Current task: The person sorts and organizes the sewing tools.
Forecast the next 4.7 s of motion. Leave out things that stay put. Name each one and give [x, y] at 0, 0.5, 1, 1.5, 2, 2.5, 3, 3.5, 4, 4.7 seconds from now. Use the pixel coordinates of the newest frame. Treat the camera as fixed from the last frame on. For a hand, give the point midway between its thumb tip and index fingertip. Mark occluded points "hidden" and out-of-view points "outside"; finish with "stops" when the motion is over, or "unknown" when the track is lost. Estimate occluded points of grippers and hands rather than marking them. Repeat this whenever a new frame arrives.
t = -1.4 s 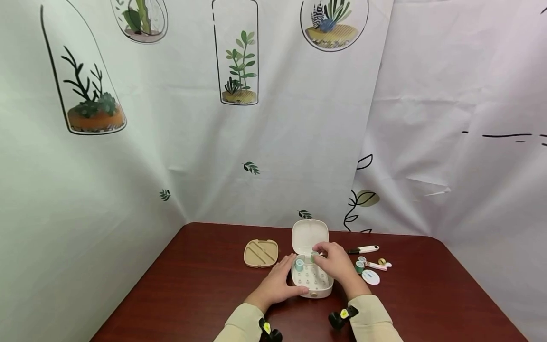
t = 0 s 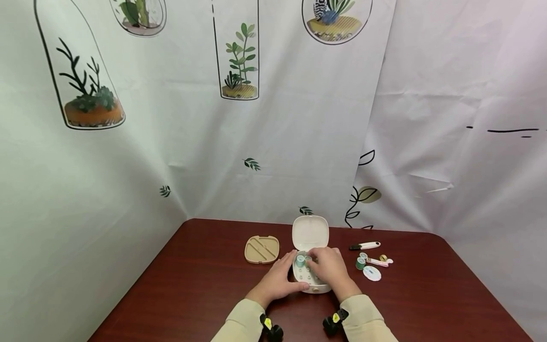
emerald green thread spool: [360, 263] [360, 263] [360, 263] [360, 263] [360, 263] [360, 263] [360, 263] [360, 262] [360, 261] [349, 255]
right hand: [304, 263] [303, 263] [304, 264] [314, 256] [353, 249] [361, 257] [360, 265] [359, 266] [359, 265] [346, 257]

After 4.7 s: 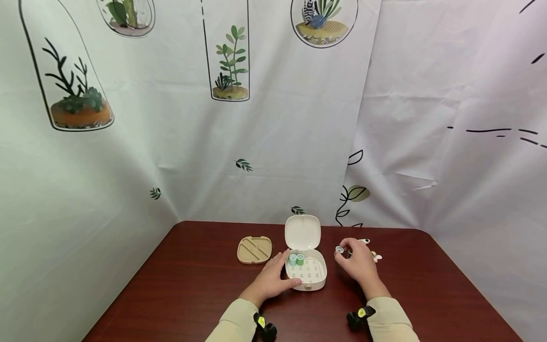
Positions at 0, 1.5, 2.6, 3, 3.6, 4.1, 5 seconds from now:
emerald green thread spool: [339, 252] [310, 254] stops
right hand: [337, 254] [307, 257] [305, 260] [305, 261] [306, 260] [320, 246] [351, 251]

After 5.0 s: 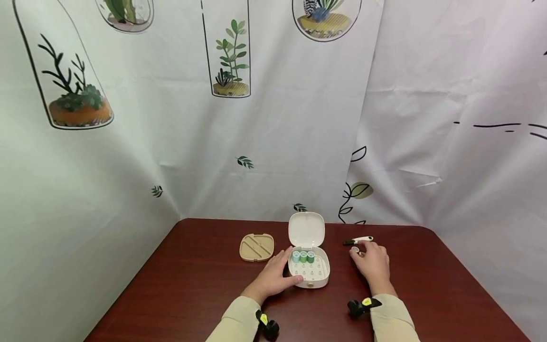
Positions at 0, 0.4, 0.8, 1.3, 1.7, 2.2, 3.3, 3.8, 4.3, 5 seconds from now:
dark olive thread spool: [355, 252] [355, 251] [355, 249] [351, 243] [341, 243] [329, 245] [320, 255] stops
right hand: [354, 249] [353, 250] [353, 248] [348, 244] [338, 243] [326, 245] [315, 257] [314, 260] [314, 258] [313, 255]

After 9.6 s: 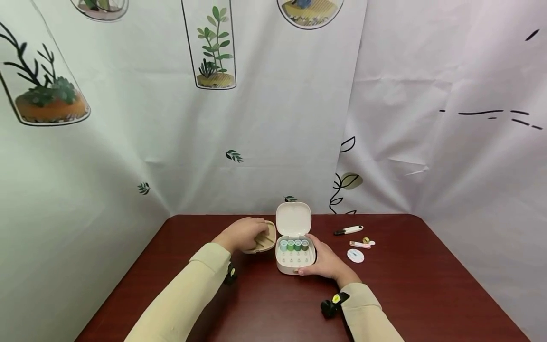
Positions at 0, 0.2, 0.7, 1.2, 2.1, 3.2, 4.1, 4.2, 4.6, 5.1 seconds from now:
tan divided insert tray: [262, 237] [268, 237] [282, 238] [292, 243] [299, 251] stops
left hand: [254, 241] [260, 242] [275, 243] [286, 249] [292, 255] [292, 255] [282, 247] [283, 249] stops
right hand: [298, 255] [298, 255] [297, 255] [297, 254] [298, 252] [297, 254] [297, 254] [298, 254] [298, 253] [309, 238]

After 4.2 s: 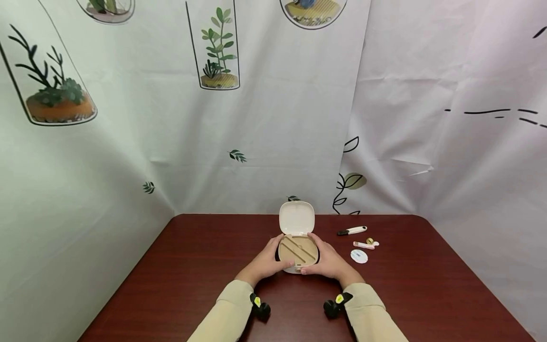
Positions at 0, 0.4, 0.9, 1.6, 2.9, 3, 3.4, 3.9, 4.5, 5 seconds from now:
white and black thread snips: [352, 231] [352, 231] [352, 231] [352, 231] [348, 230] [347, 229] [344, 226] [342, 228] [333, 232] [322, 236]
right hand: [300, 254] [301, 253] [312, 238] [346, 229] [350, 234] [348, 232] [347, 229] [344, 232] [336, 236] [325, 241]

